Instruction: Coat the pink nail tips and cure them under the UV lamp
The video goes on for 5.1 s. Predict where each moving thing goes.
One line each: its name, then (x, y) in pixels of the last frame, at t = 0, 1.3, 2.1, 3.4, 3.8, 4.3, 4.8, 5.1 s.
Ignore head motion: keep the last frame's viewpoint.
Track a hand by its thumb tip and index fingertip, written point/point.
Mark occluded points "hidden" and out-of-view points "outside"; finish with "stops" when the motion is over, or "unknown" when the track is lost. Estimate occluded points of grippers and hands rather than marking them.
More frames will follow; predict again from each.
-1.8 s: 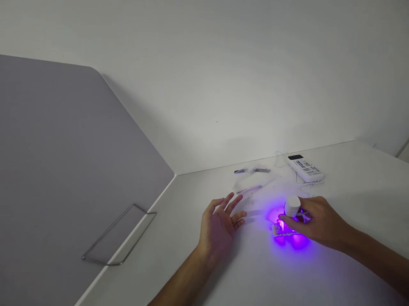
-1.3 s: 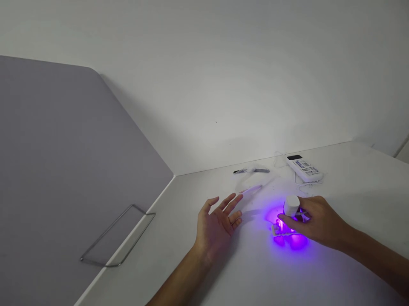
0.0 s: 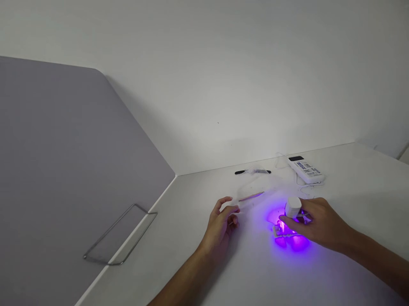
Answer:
left hand: (240, 207)/(232, 199) (232, 202)/(226, 199) (228, 201)/(220, 194) (237, 205)/(232, 194) (242, 207)/(239, 201) (240, 206)/(242, 201) (235, 213)/(242, 205) (238, 215)/(243, 209)

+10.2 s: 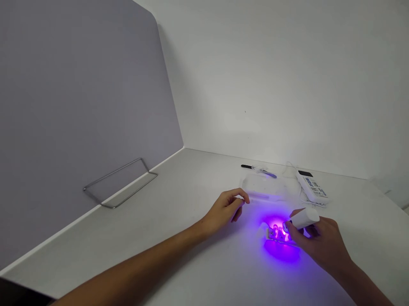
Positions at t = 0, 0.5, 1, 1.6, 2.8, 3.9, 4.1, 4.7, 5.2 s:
left hand: (242, 202)/(247, 206) (243, 206)/(251, 210) (244, 206)/(250, 212) (244, 205)/(250, 212) (244, 194)/(249, 212) (244, 197)/(252, 195) (244, 197)/(252, 194) (238, 205)/(251, 191) (244, 197)/(251, 192)

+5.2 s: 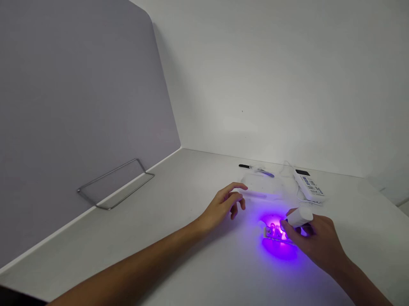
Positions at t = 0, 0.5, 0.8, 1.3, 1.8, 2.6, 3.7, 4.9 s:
left hand: (241, 196)/(247, 192) (245, 197)/(251, 192) (245, 196)/(249, 197) (245, 191)/(250, 207) (245, 197)/(249, 198) (236, 211)/(248, 199) (240, 209)/(250, 196) (248, 200)/(252, 202)

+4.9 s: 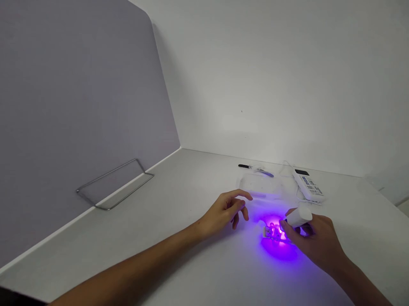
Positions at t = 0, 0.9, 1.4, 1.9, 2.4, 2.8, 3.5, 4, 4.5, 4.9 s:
left hand: (247, 200)/(251, 202) (234, 210)/(247, 203) (236, 205)/(246, 201) (247, 199)/(249, 198) (248, 199)/(253, 210) (248, 199)/(253, 206) (243, 206)/(253, 205) (243, 207)/(253, 205) (245, 196)/(252, 205) (242, 197)/(249, 211)

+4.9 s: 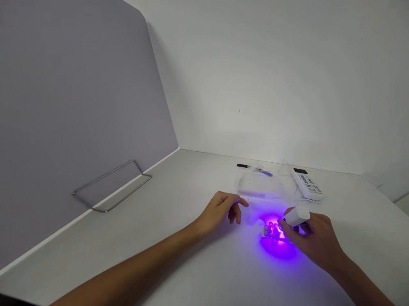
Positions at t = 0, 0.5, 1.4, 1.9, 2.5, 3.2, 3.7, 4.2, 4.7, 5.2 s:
left hand: (240, 196)/(247, 210) (242, 200)/(250, 213) (243, 208)/(254, 208) (240, 208)/(252, 207) (236, 211)/(251, 205) (241, 205)/(251, 205) (242, 202)/(251, 205) (243, 199)/(249, 210) (242, 197)/(247, 213) (240, 206)/(251, 205)

